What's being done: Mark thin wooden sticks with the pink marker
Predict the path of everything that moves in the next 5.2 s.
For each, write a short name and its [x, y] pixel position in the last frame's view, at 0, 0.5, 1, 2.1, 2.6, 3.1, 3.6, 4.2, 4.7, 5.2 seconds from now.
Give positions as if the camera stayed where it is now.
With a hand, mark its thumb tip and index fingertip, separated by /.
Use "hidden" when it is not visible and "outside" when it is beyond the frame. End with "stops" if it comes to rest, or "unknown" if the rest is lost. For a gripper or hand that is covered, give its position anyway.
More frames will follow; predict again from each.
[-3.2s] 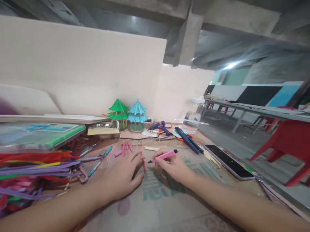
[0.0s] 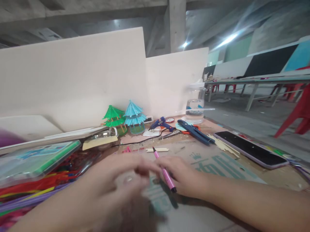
pink marker: [165, 172] [166, 164] [164, 166] [163, 169] [162, 169] [161, 170] [160, 166] [161, 166] [162, 174] [163, 181]
thin wooden stick: [158, 151] [158, 151] [156, 152] [155, 152] [155, 154] [150, 161] [149, 185] [150, 186] [147, 181] [148, 180]
left hand: [126, 195]/[137, 182] [144, 160]/[149, 155] [145, 161]/[149, 157] [143, 160]/[148, 158] [144, 160]/[149, 160] [144, 162]/[143, 165] [142, 197]/[140, 195] [141, 199]/[143, 195] [147, 198]/[146, 192] [150, 197]/[147, 168]
right hand: [160, 178]/[152, 175] [162, 169]/[155, 165] [162, 170]/[152, 167] [159, 174]/[151, 170] [162, 176]/[151, 172] [161, 177]/[150, 173] [158, 171]/[149, 167] [157, 173]/[151, 170] [157, 185]/[150, 180] [158, 194]/[149, 186]

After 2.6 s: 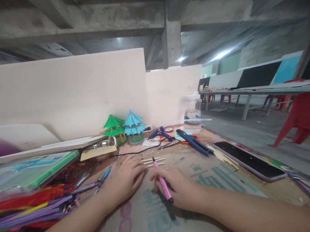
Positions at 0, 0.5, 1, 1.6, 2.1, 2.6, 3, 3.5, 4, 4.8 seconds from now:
pink marker: [163, 182] [162, 182] [160, 179] [162, 178] [162, 188] [164, 195] [170, 175] [171, 174] [170, 175] [169, 172]
thin wooden stick: [155, 165] [149, 173] [146, 201] [145, 201] [143, 198] [143, 198] [150, 215] [150, 218] [151, 217] [150, 208]
left hand: [144, 172]/[149, 171] [143, 174]/[142, 177] [141, 214]/[139, 212] [141, 216]/[143, 211] [147, 215]/[146, 208] [150, 213]/[147, 181] outside/[157, 202] [151, 222]/[159, 215] [149, 218]/[159, 213] [148, 213]/[158, 205]
right hand: [162, 190]/[151, 185] [161, 191]/[150, 186] [158, 184]/[149, 180] [157, 186]/[151, 182] [158, 200]/[150, 194] [159, 210]/[150, 201] [158, 175]/[156, 181] [158, 180]/[160, 180] [158, 183]/[161, 184] [159, 178]/[162, 180]

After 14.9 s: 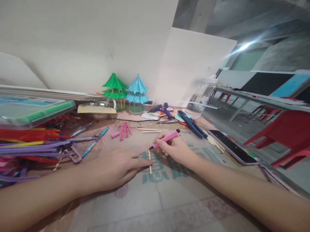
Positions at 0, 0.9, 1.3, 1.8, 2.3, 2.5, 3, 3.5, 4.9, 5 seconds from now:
pink marker: [165, 139] [166, 139] [165, 142] [165, 145] [166, 144] [163, 147] [166, 140] [162, 139] stops
left hand: [141, 166]/[152, 167] [140, 166]/[151, 166] [141, 165]/[151, 165] [139, 164]/[151, 161] [137, 166]/[151, 164] [139, 166]/[151, 164] [141, 166]/[150, 165] [141, 165]/[149, 165] [139, 166]/[153, 166] [139, 166]/[153, 166]
right hand: [154, 142]/[154, 145] [154, 140]/[154, 143] [152, 144]/[150, 146] [153, 146]/[149, 149] [155, 146]/[148, 147] [153, 149]/[147, 151] [155, 139]/[151, 142] [153, 141]/[153, 141] stops

